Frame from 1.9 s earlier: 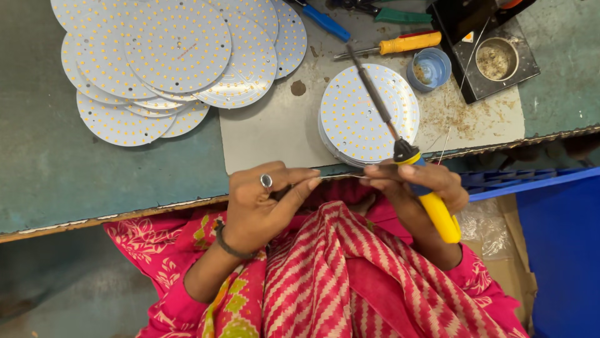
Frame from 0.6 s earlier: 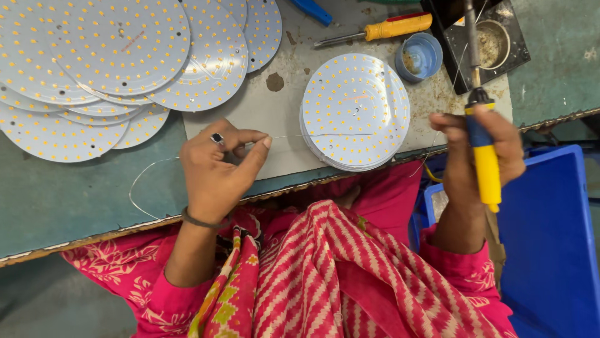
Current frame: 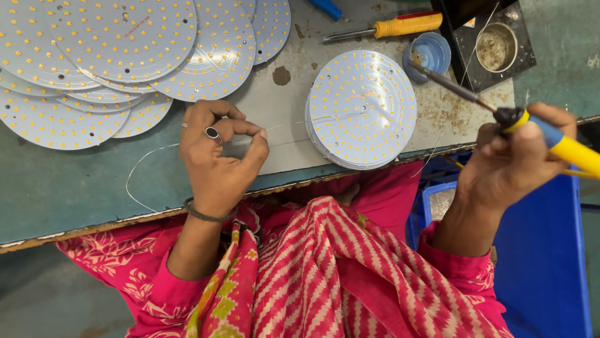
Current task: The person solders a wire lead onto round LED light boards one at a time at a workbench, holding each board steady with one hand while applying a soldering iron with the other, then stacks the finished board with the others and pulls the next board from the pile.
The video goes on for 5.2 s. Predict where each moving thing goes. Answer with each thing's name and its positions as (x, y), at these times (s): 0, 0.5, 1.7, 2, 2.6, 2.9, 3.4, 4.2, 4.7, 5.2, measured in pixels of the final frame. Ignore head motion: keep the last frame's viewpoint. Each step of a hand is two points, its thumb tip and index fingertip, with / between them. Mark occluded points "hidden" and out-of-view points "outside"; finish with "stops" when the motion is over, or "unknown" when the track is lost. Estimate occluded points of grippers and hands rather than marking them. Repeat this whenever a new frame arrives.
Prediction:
yellow and blue soldering iron: (534, 128) (522, 120) (513, 115) (515, 115) (519, 116) (519, 117) (518, 117) (513, 123) (525, 122) (513, 115)
thin solder wire: (266, 130) (263, 124) (263, 119) (265, 119) (265, 118) (267, 119) (270, 117) (273, 117) (268, 120) (269, 121)
left hand: (260, 136)/(254, 133) (257, 131)/(250, 128) (257, 128)/(250, 125) (260, 125)/(252, 124) (261, 126)/(254, 123) (261, 127)/(254, 124) (265, 124)/(258, 121) (269, 125)/(260, 122) (264, 128)/(255, 125) (263, 129)/(255, 126)
right hand: (538, 129)/(536, 119) (520, 105)/(517, 110) (503, 98)/(507, 104) (502, 97)/(513, 99) (507, 97)/(514, 105) (508, 99)/(514, 107) (505, 99)/(512, 106) (502, 108)/(511, 111) (521, 104)/(522, 112) (507, 98)/(510, 106)

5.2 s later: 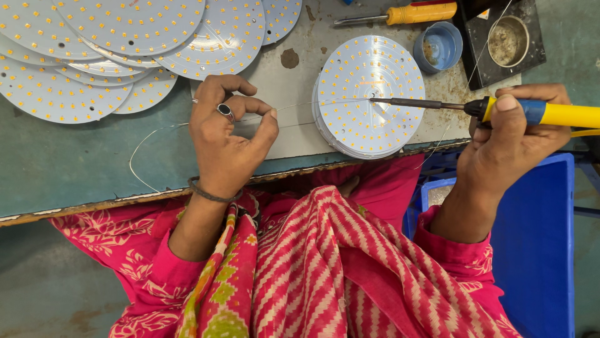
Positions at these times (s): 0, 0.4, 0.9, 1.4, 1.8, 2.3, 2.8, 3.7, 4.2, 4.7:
yellow and blue soldering iron: (514, 110) (514, 110) (514, 111) (513, 113) (513, 116) (507, 123) (530, 128) hidden hidden hidden
thin solder wire: (277, 109) (278, 107) (278, 106) (279, 107) (282, 108) (285, 109) (309, 113) hidden hidden hidden
round white LED board: (370, 95) (370, 95) (370, 95) (370, 95) (370, 95) (370, 95) (370, 95) (262, 39) (181, 6) (181, 6)
left hand: (271, 117)/(263, 114) (274, 114)/(265, 111) (274, 114)/(266, 110) (274, 115)/(266, 112) (278, 115)/(267, 114) (278, 115)/(269, 115) (297, 122)/(292, 120) (207, 84)/(213, 78) (271, 62)/(263, 61) (342, 57)/(342, 49)
right hand: (508, 93)/(511, 101) (508, 93)/(514, 100) (508, 94)/(515, 98) (505, 97)/(511, 102) (506, 99)/(511, 104) (498, 108)/(507, 112) (531, 114)/(538, 115) unknown

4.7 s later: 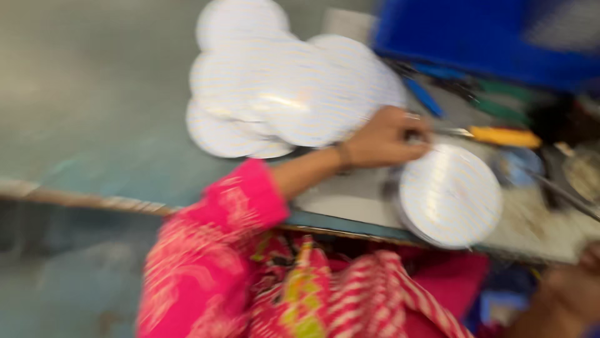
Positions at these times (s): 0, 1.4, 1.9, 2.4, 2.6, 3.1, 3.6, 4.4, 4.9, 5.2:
yellow and blue soldering iron: hidden (597, 256) (594, 254) (598, 255) (595, 255) outside (589, 247) (587, 246) (583, 248) (596, 253)
thin solder wire: hidden (388, 151) (392, 151) (395, 151) (397, 152) (393, 144) (389, 142) (396, 144) stops
left hand: (425, 151)/(425, 144) (381, 146)/(371, 145) (385, 147)/(375, 146) (388, 147)/(375, 145) (389, 148)/(377, 147) (387, 140)/(376, 140) (384, 136)/(372, 137) (390, 139)/(378, 138) stops

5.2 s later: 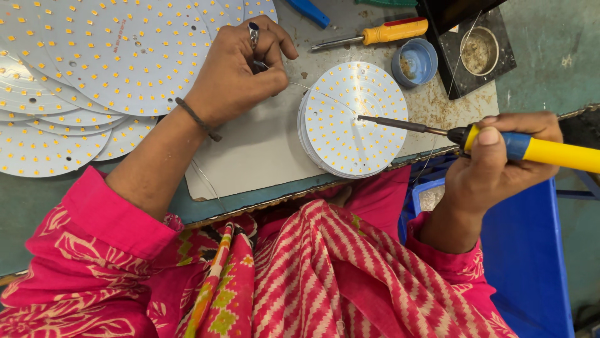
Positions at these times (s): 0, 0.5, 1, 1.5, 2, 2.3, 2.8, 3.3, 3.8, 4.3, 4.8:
yellow and blue soldering iron: (495, 142) (484, 142) (495, 142) (485, 145) (511, 144) (504, 143) (492, 143) stops
left hand: (280, 77)/(266, 80) (279, 75)/(268, 81) (281, 77)/(267, 82) (283, 77)/(270, 82) (282, 79)/(273, 81) (284, 87)/(278, 89) (285, 88)/(280, 90) (287, 86)/(281, 90) (280, 78)/(269, 81) stops
right hand: (490, 128)/(492, 132) (479, 129)/(486, 131) (493, 130)/(498, 131) (479, 131)/(488, 132) (508, 129)/(514, 135) (499, 127)/(505, 134) (488, 129)/(492, 132) (484, 130)/(491, 134) (492, 131)/(497, 135) (484, 130)/(488, 131) (487, 132)/(494, 134)

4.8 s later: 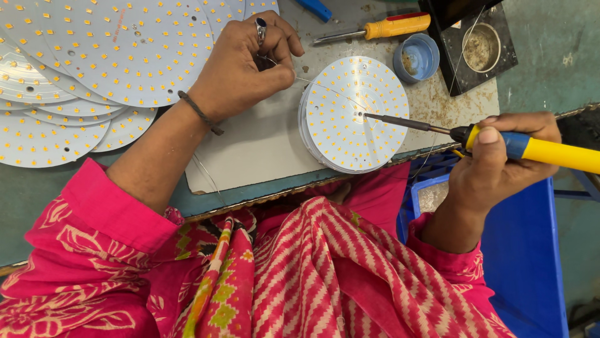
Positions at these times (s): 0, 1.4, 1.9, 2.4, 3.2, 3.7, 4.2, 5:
yellow and blue soldering iron: (497, 142) (494, 147) (511, 134) (510, 132) (510, 127) (517, 130) (511, 124) (546, 148)
thin solder wire: (296, 77) (321, 77) (337, 75) (335, 73) (334, 74) (335, 74) (334, 73) (313, 89)
left hand: (286, 74)/(275, 78) (306, 76)/(307, 84) (326, 72)/(319, 77) (325, 69)/(316, 75) (325, 70)/(318, 75) (325, 69)/(317, 75) (324, 70)/(317, 75) (312, 88)/(305, 86)
right hand: (492, 129)/(498, 131) (495, 139)/(491, 133) (510, 126)/(509, 124) (509, 123)/(508, 122) (506, 115)/(513, 112) (511, 119)/(521, 114) (504, 112)/(517, 110) (554, 158)/(554, 133)

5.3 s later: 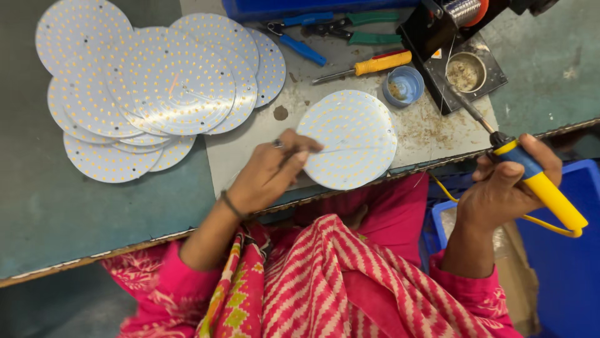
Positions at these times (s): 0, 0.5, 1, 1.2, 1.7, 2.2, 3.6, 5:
yellow and blue soldering iron: (518, 160) (485, 168) (468, 147) (471, 148) (540, 134) (501, 57) (511, 142) (471, 142)
thin solder wire: (311, 152) (163, 162) (306, 124) (307, 130) (304, 141) (305, 145) (288, 150) (299, 146)
round white LED board: (346, 140) (166, 65) (161, 109) stops
black soldering stand with solder spool: (454, 47) (454, 47) (454, 47) (454, 47) (454, 47) (438, 55) (440, 102) (440, 102)
left hand: (302, 154)/(309, 149) (145, 145)/(150, 144) (297, 135)/(300, 136) (301, 133)/(305, 134) (292, 149)/(294, 145) (299, 150)/(299, 149) (282, 156)/(277, 154) (294, 149)/(288, 151)
right hand: (514, 171)/(528, 148) (474, 171)/(487, 152) (490, 143)/(469, 137) (490, 143)/(472, 137) (506, 125)/(541, 111) (430, 103)/(492, 53) (445, 156)/(499, 137) (468, 131)/(465, 136)

